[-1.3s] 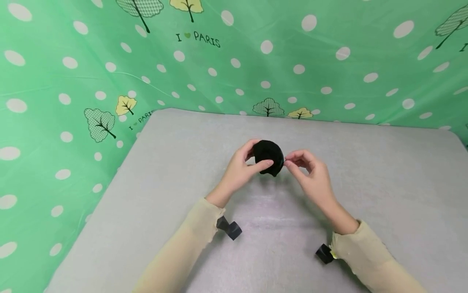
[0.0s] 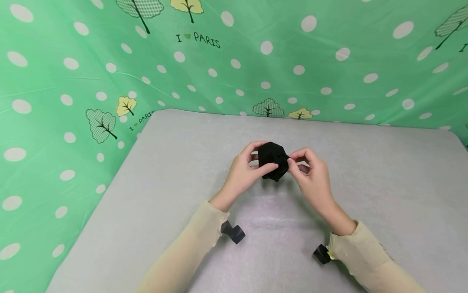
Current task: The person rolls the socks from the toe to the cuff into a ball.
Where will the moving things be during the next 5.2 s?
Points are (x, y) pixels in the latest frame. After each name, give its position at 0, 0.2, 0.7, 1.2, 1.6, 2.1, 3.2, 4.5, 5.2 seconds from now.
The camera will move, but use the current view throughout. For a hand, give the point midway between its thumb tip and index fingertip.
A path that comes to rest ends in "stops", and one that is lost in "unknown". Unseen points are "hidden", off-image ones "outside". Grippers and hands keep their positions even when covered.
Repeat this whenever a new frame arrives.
black rolled socks: (273, 160) (272, 160) (267, 164) (274, 159) (269, 159) (267, 159) (276, 169) (281, 173) (290, 166)
left hand: (270, 153) (269, 152) (263, 153) (266, 156) (264, 153) (264, 152) (274, 156) (277, 170) (282, 168)
right hand: (288, 160) (286, 161) (280, 168) (288, 160) (278, 173) (277, 176) (293, 171) (282, 178) (296, 171)

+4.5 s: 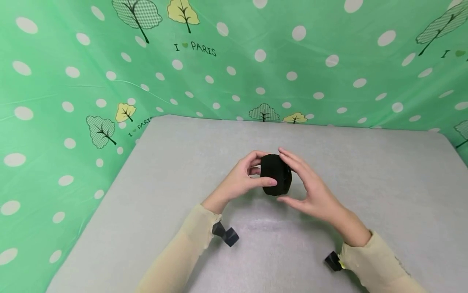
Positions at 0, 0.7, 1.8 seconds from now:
black rolled socks: (276, 174) (284, 168) (283, 167)
right hand: (276, 179) (290, 172) (286, 166)

